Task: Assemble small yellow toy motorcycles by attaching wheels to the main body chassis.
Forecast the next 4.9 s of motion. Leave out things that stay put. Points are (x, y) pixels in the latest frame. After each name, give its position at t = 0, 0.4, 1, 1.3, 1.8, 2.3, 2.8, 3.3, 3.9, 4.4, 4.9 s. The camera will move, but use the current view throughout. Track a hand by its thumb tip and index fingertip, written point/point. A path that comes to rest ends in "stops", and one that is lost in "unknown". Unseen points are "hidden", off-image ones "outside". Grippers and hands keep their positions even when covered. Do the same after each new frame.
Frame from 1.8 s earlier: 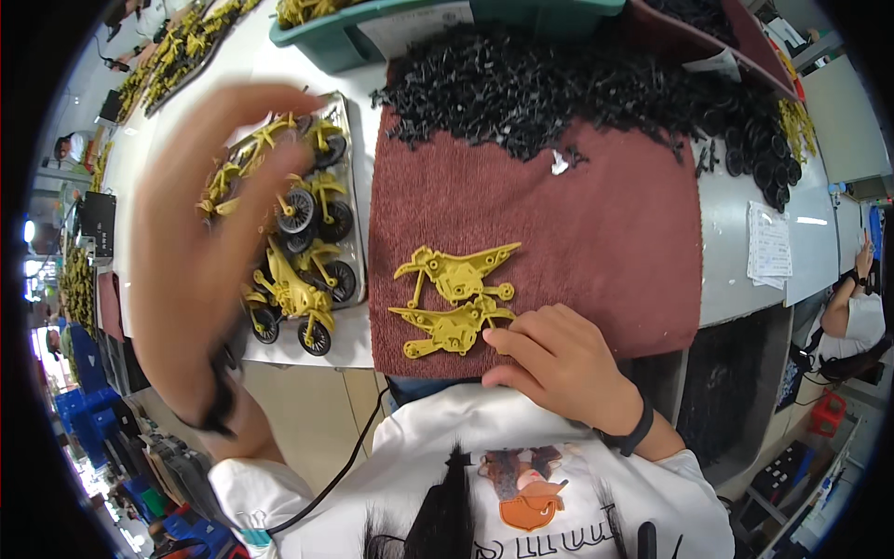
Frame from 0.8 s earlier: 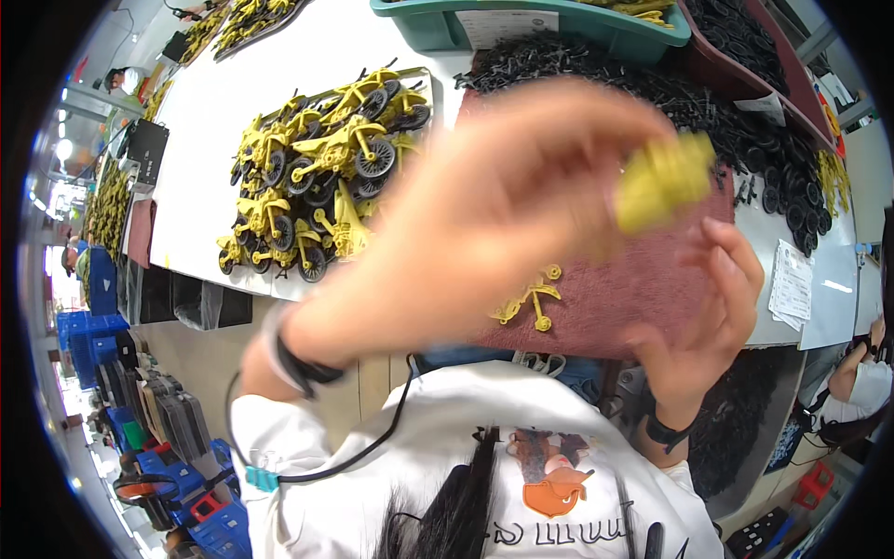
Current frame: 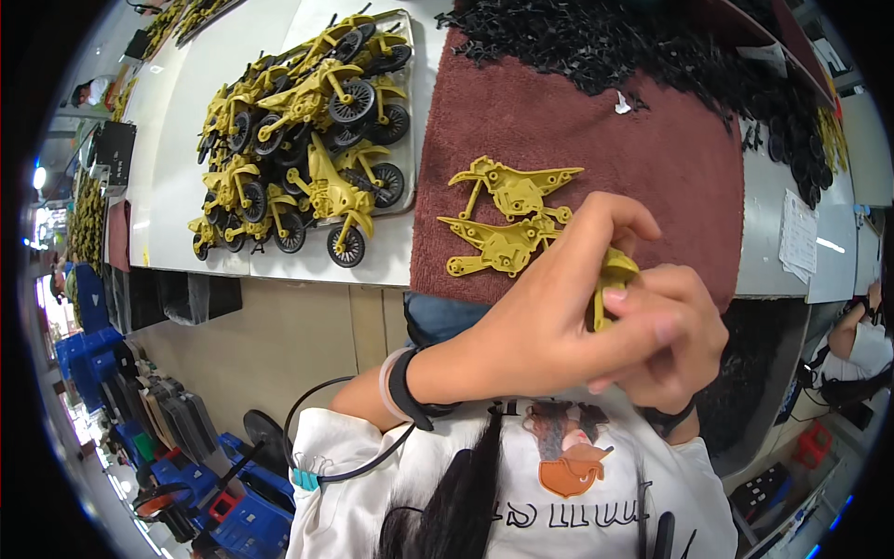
yellow chassis half: (517, 189) (517, 189) (517, 189) (517, 189) (517, 189) (527, 186) (536, 183) (523, 163) (495, 175) stops
yellow chassis half: (507, 246) (507, 246) (507, 246) (507, 246) (507, 246) (516, 240) (525, 235) (515, 224) (485, 235) stops
yellow chassis half: (606, 279) (620, 297) (331, 267) (436, 203) (533, 165) (641, 206) (631, 191) (618, 160) stops
yellow chassis half: (619, 273) (627, 297) (683, 270) (652, 185) (647, 222) (642, 244) (642, 244) (626, 235) (617, 222) (614, 212) (614, 212)
left hand: (678, 334)/(642, 228) (650, 330)/(637, 291) (269, 194)/(337, 187) (370, 191)/(377, 118) (463, 157)/(488, 126) (590, 210)/(598, 194) (547, 248)/(534, 153) (530, 231)/(520, 136) outside outside (653, 292)/(664, 271)
right hand: (581, 368)/(625, 296) (604, 369)/(623, 332) (723, 294)/(733, 256) (690, 226)/(697, 204) (681, 269)/(687, 250) (678, 282)/(697, 200) (649, 213)/(650, 176) (623, 285)/(623, 240) (609, 264)/(615, 218) (699, 245)/(708, 222) (751, 239)/(738, 145)

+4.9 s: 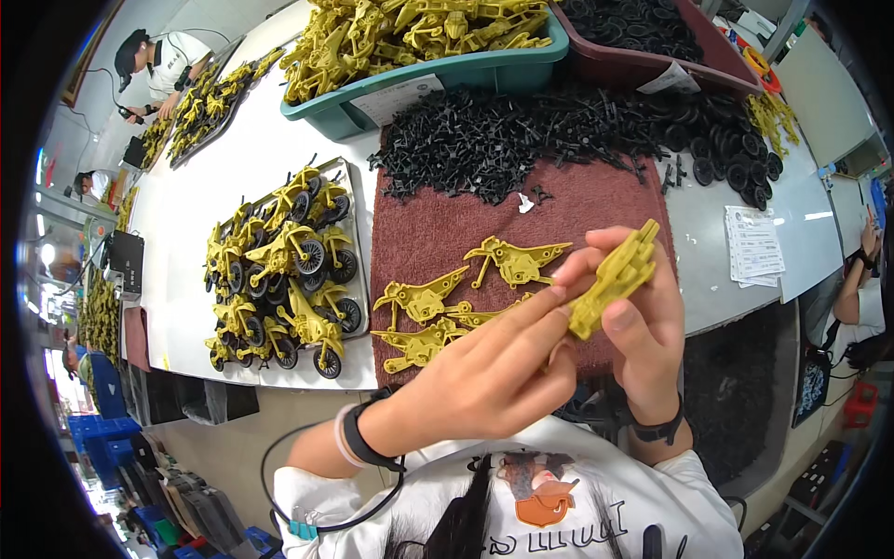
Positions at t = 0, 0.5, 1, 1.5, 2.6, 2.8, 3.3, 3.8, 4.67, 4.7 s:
yellow chassis half: (422, 299) (422, 299) (422, 299) (422, 299) (402, 300) (403, 286) (410, 295) stops
yellow chassis half: (422, 345) (422, 345) (422, 345) hidden (376, 343) (360, 336) (394, 347) stops
yellow chassis half: (496, 317) (496, 317) (496, 317) (496, 317) (486, 324) (479, 323) stops
yellow chassis half: (622, 279) (542, 342) (547, 385) (606, 258) (602, 261) (591, 255) (582, 270) stops
yellow chassis half: (608, 275) (528, 342) (532, 388) (429, 353) (574, 317) (575, 313) (575, 325) (581, 315) stops
left hand: (554, 369)/(552, 352) (528, 395)/(550, 306) (520, 447)/(555, 390) (406, 373)/(417, 353) (509, 350)/(486, 274) (484, 345)/(456, 274) (327, 60)/(325, 38) outside outside outside
right hand: (610, 312)/(607, 218) (534, 384)/(534, 329) (557, 415)/(566, 402) (636, 274)/(641, 259) (599, 296)/(604, 257) (587, 298)/(589, 256) (594, 301)/(605, 257) (623, 299)/(624, 273) (660, 304)/(662, 283) (662, 303)/(665, 281)

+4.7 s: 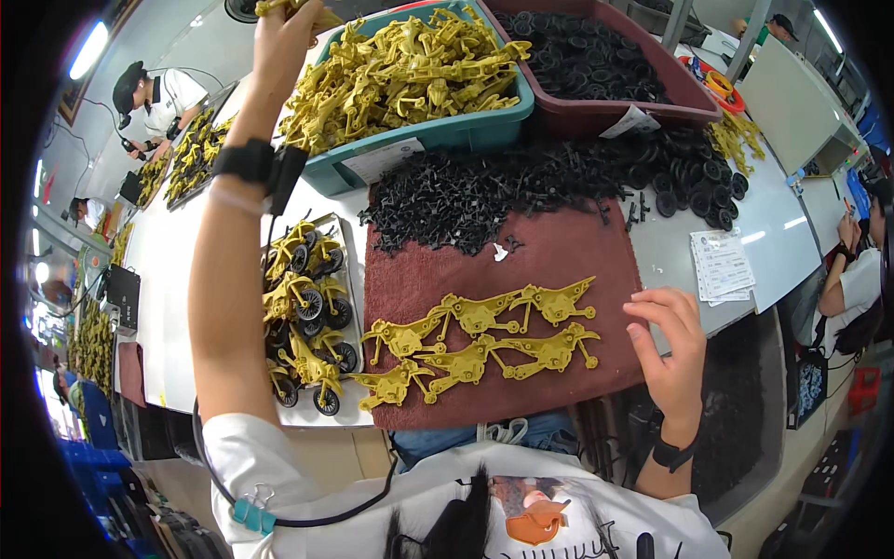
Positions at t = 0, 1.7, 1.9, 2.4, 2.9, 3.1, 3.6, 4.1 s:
yellow chassis half: (284, 7) (534, 361) (568, 384) (631, 293) stops
yellow chassis half: (310, 15) (632, 334) stops
left hand: (319, 11)/(323, 3) (515, 381)/(514, 343) (565, 403)/(561, 351) (503, 406)/(519, 398) stops
right hand: (633, 332)/(632, 313) (661, 356)/(670, 327) (605, 383)/(608, 355) (683, 248)/(676, 222) (690, 192)/(691, 182) (703, 185)/(702, 177) (706, 198)/(703, 177) (686, 199)/(690, 176)

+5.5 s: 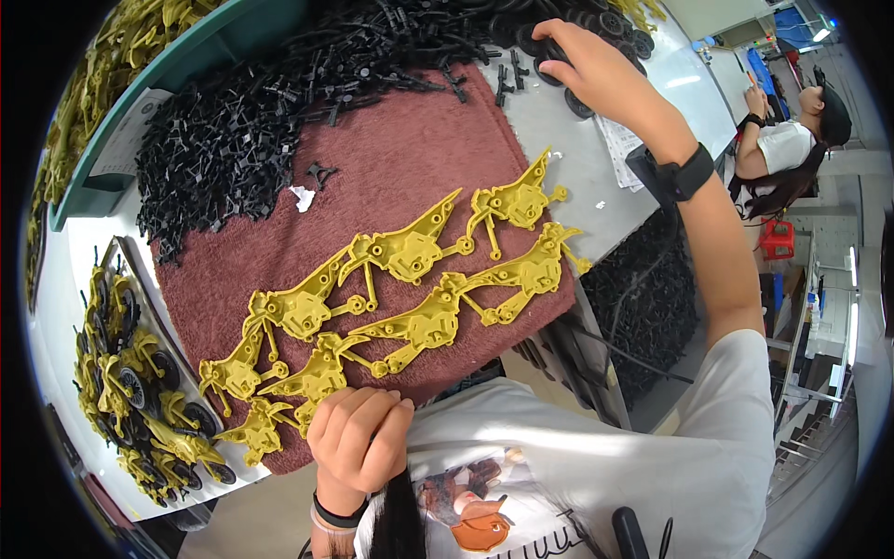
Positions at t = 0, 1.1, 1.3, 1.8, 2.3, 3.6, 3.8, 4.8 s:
stack of black wheels: (553, 56) (577, 52) (619, 40) (623, 50) (625, 43) (646, 233) (623, 268) (611, 270)
right hand: (544, 62)/(538, 35) (565, 64)/(565, 41) (604, 51)/(602, 29) (613, 66)/(606, 36) (613, 59)/(603, 32) (620, 246)/(617, 210) (600, 286)/(595, 251) (594, 280)/(585, 251)

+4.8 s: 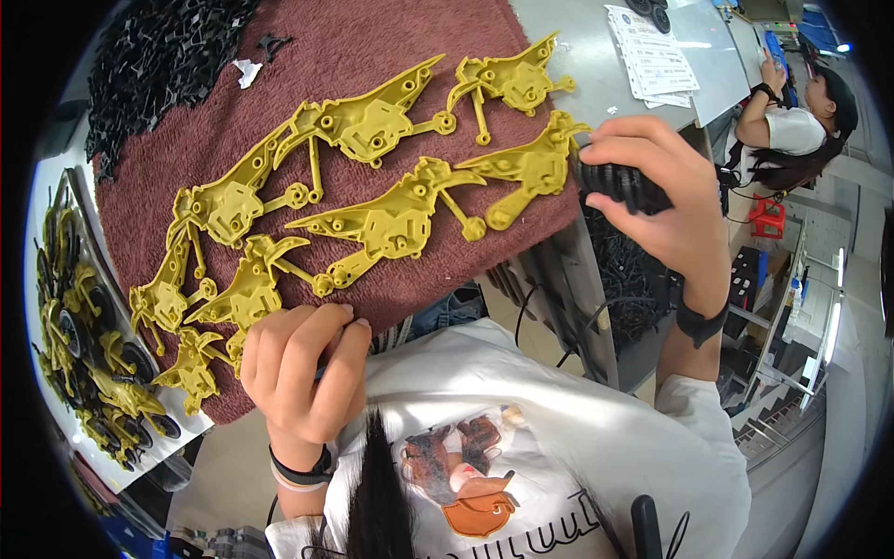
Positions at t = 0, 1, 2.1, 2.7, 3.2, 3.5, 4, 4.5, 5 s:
yellow chassis half: (251, 291) (251, 291) (251, 291) (251, 291) (243, 278) (241, 282) (245, 279) (247, 275) (240, 305)
yellow chassis half: (395, 224) (395, 224) (395, 224) (395, 224) (395, 224) (437, 177) (406, 194) (369, 216) (328, 242)
yellow chassis half: (541, 164) (544, 144) (555, 135) stops
stack of black wheels: (626, 184) (602, 161) (610, 198) (506, 247) (399, 308) (358, 297) (380, 278) (396, 265) (411, 304)
black spoked wheel: hidden hidden (588, 180) (609, 152) stops
black spoked wheel: hidden hidden hidden hidden (362, 307) (331, 299) (341, 284) (356, 271) (334, 292)
left hand: (348, 341)/(353, 323) (353, 344)/(355, 325) (356, 349)/(356, 325) (359, 352)/(362, 331) (297, 337)/(292, 307) (293, 333)/(285, 305) (295, 335)/(286, 307) (297, 333)/(288, 304) (291, 379)/(273, 364)
right hand: (602, 195)/(597, 154) (581, 166)/(567, 133) (548, 231)/(556, 143) (489, 288)/(457, 208) (400, 354)/(326, 283) (381, 334)/(312, 279) (390, 324)/(328, 261) (403, 317)/(345, 246) (405, 400)/(336, 282)

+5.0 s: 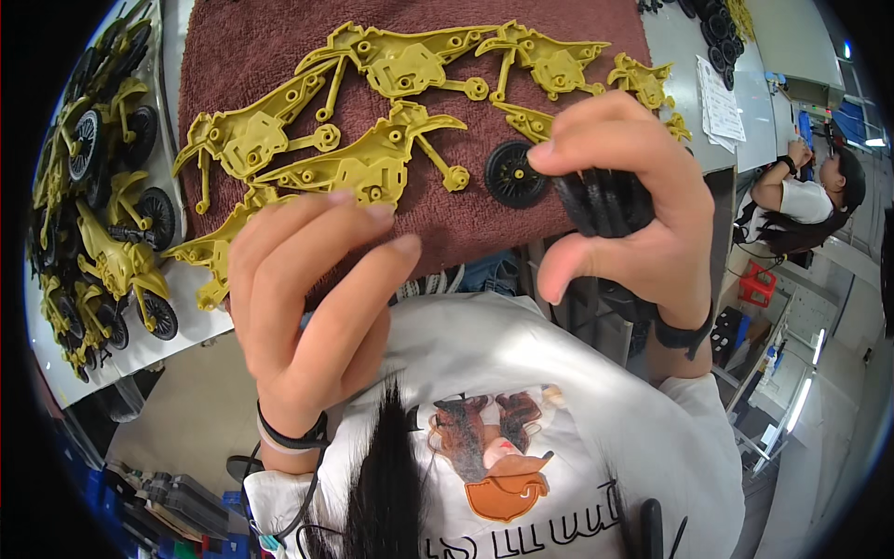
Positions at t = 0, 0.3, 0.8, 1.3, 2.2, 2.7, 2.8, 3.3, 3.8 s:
yellow chassis half: (223, 247) (223, 247) (247, 228) (248, 225) (210, 265) stops
stack of black wheels: (603, 200) (528, 187) (502, 194) (533, 184) (432, 219) (389, 230) (391, 228) (494, 193) (445, 226)
black spoked wheel: hidden (485, 179) (465, 182) (467, 176) (467, 176) (467, 176) (467, 176) (467, 176) hidden
black spoked wheel: hidden hidden hidden (502, 186) (380, 222) (323, 219) stops
left hand: (381, 276)/(403, 236) (324, 301)/(320, 285) (314, 273)/(305, 247) (312, 274)/(302, 249) (256, 312)/(231, 308) (274, 297)/(252, 295) (275, 295)/(253, 295) (261, 295)/(250, 306) (252, 309)/(239, 314)
right hand: (535, 310)/(539, 160) (462, 264)/(478, 150) (462, 251)/(473, 158) (475, 252)/(496, 142) (387, 292)/(352, 176) (362, 285)/(323, 210) (366, 281)/(329, 205) (658, 43)/(450, 129) (421, 242)/(392, 144)

